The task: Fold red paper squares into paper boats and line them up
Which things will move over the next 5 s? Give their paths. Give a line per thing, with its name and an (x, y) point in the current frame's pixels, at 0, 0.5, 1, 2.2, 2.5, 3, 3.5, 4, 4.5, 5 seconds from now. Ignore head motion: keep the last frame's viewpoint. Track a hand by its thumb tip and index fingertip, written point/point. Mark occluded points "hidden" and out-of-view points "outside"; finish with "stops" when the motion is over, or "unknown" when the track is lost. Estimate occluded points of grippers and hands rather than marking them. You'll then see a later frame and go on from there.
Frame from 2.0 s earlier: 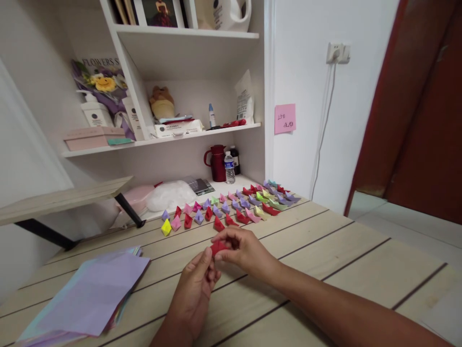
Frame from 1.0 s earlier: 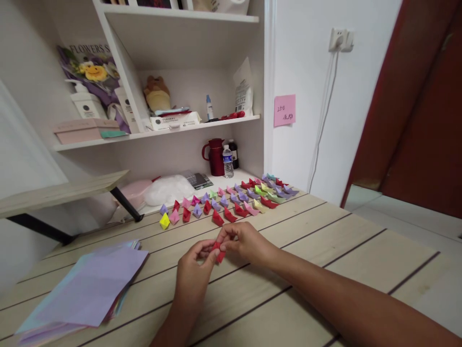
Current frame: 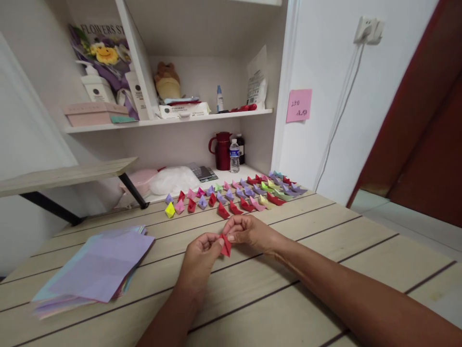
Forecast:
red origami paper boat: (225, 246) (225, 248) (219, 239) (225, 237) (224, 236) (223, 237) (224, 242) (221, 240) (222, 239) (225, 240)
left hand: (226, 240)/(225, 243) (226, 243)/(222, 245) (219, 242)/(220, 243) (223, 239)/(222, 240) (225, 238)/(222, 239) (222, 239)/(222, 240) (221, 240)/(222, 241) (218, 241)/(219, 242) (219, 243)/(220, 245) (214, 233)/(211, 233)
right hand: (225, 239)/(226, 235) (222, 243)/(225, 239) (220, 244)/(217, 240) (223, 244)/(213, 232) (224, 243)/(213, 230) (225, 244)/(213, 240) (226, 242)/(214, 235) (225, 242)/(220, 242) (227, 244)/(222, 243) (231, 236)/(227, 236)

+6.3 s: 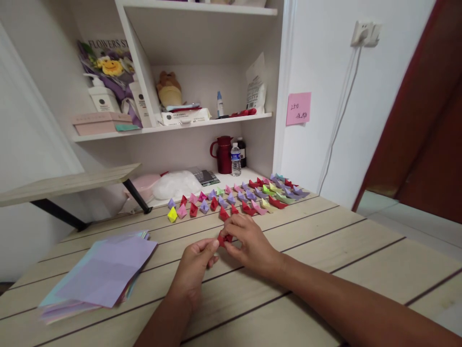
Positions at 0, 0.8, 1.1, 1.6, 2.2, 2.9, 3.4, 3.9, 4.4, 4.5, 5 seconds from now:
red origami paper boat: (224, 240) (223, 240) (225, 240) (229, 241) (226, 260) (230, 254) (235, 257) stops
left hand: (222, 241)/(224, 245) (220, 239)/(220, 240) (222, 241)/(221, 242) (217, 240)/(209, 231) (219, 252)/(222, 248) (224, 261)/(227, 258) (231, 269)/(230, 264) (228, 265)/(229, 265) (228, 264)/(227, 266) (227, 264)/(227, 266) (231, 268)/(228, 266)
right hand: (227, 241)/(223, 243) (230, 241)/(222, 242) (230, 240)/(223, 242) (232, 240)/(226, 242) (227, 254)/(223, 255) (232, 254)/(228, 254) (235, 258)/(236, 256) (236, 264)/(241, 255) (234, 262)/(242, 256) (234, 261)/(243, 256) (234, 256)/(242, 253)

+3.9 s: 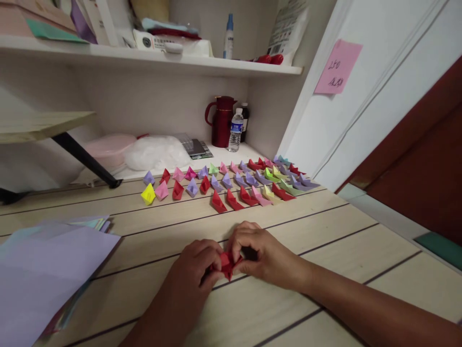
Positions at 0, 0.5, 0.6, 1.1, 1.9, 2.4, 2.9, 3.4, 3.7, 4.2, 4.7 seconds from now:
red origami paper boat: (228, 264) (227, 264) (227, 266) (227, 262) (226, 260) (225, 262) (225, 263) (225, 262) (225, 255) (226, 256) (224, 261)
left hand: (218, 273)/(220, 278) (217, 272)/(217, 279) (216, 272)/(217, 279) (220, 276)/(217, 277) (216, 269)/(213, 275) (215, 267)/(215, 272) (215, 258)/(216, 237) (220, 264)/(218, 274) (219, 259)/(219, 268) (219, 258)/(220, 266) (220, 261)/(216, 279)
right hand: (229, 276)/(237, 265) (227, 274)/(239, 267) (227, 273)/(240, 268) (228, 265)/(238, 263) (227, 270)/(237, 263) (230, 263)/(238, 265) (232, 260)/(236, 252) (232, 260)/(233, 261) (226, 259)/(225, 236) (228, 249)/(236, 256) (222, 265)/(232, 265)

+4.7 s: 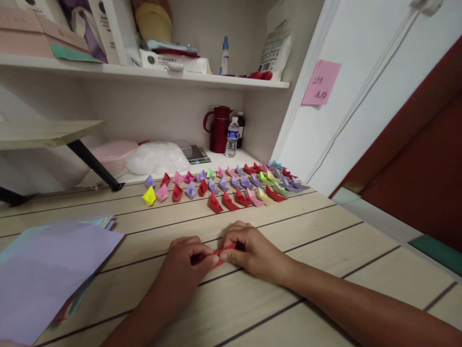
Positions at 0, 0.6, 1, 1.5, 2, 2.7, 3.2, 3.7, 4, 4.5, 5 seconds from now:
red origami paper boat: (220, 255) (219, 257) (226, 254) (227, 252) (219, 257) (217, 262) (221, 248) (212, 248) (207, 249) (210, 250) (219, 244)
left hand: (216, 255)/(213, 272) (215, 257)/(207, 265) (212, 277)/(229, 255) (218, 301)/(227, 261) (210, 316)/(222, 268) (202, 319)/(211, 271) (200, 267)/(194, 260) (201, 267)/(202, 243) (198, 268)/(204, 242) (201, 266)/(205, 236) (198, 264)/(209, 230)
right hand: (218, 258)/(227, 259) (225, 257)/(228, 243) (226, 253)/(225, 240) (240, 242)/(227, 238) (233, 297)/(221, 261) (240, 282)/(222, 262) (240, 267)/(225, 234) (227, 253)/(224, 253) (222, 250)/(215, 247) (220, 246)/(213, 230) (230, 240)/(226, 242)

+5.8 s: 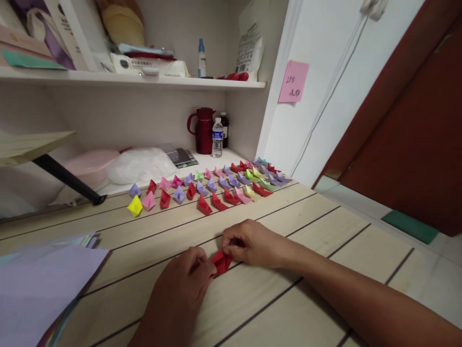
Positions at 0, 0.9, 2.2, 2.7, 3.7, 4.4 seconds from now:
left hand: (204, 275)/(214, 276) (203, 276)/(207, 283) (205, 281)/(211, 286) stops
right hand: (231, 252)/(227, 257) (229, 254)/(223, 259) (230, 261)/(225, 261) (227, 267)/(215, 261) (228, 275)/(225, 271) (230, 275)/(219, 260)

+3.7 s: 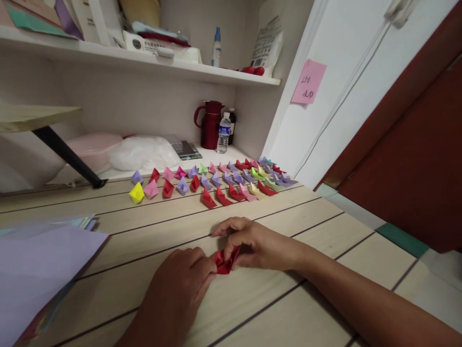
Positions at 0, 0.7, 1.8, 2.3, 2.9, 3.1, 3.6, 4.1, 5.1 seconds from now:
left hand: (210, 270)/(213, 275) (208, 273)/(212, 277) (211, 275)/(220, 262) (211, 275)/(219, 271) (209, 273)/(220, 273) (208, 273)/(215, 282) (209, 268)/(220, 273) (209, 270)/(216, 276) (212, 272)/(215, 278)
right hand: (232, 269)/(229, 265) (234, 270)/(224, 253) (230, 275)/(235, 274) (230, 274)/(223, 265) (238, 264)/(233, 257) (240, 260)/(237, 256) (238, 260)/(236, 254) (236, 264)/(227, 256) (236, 273)/(230, 272)

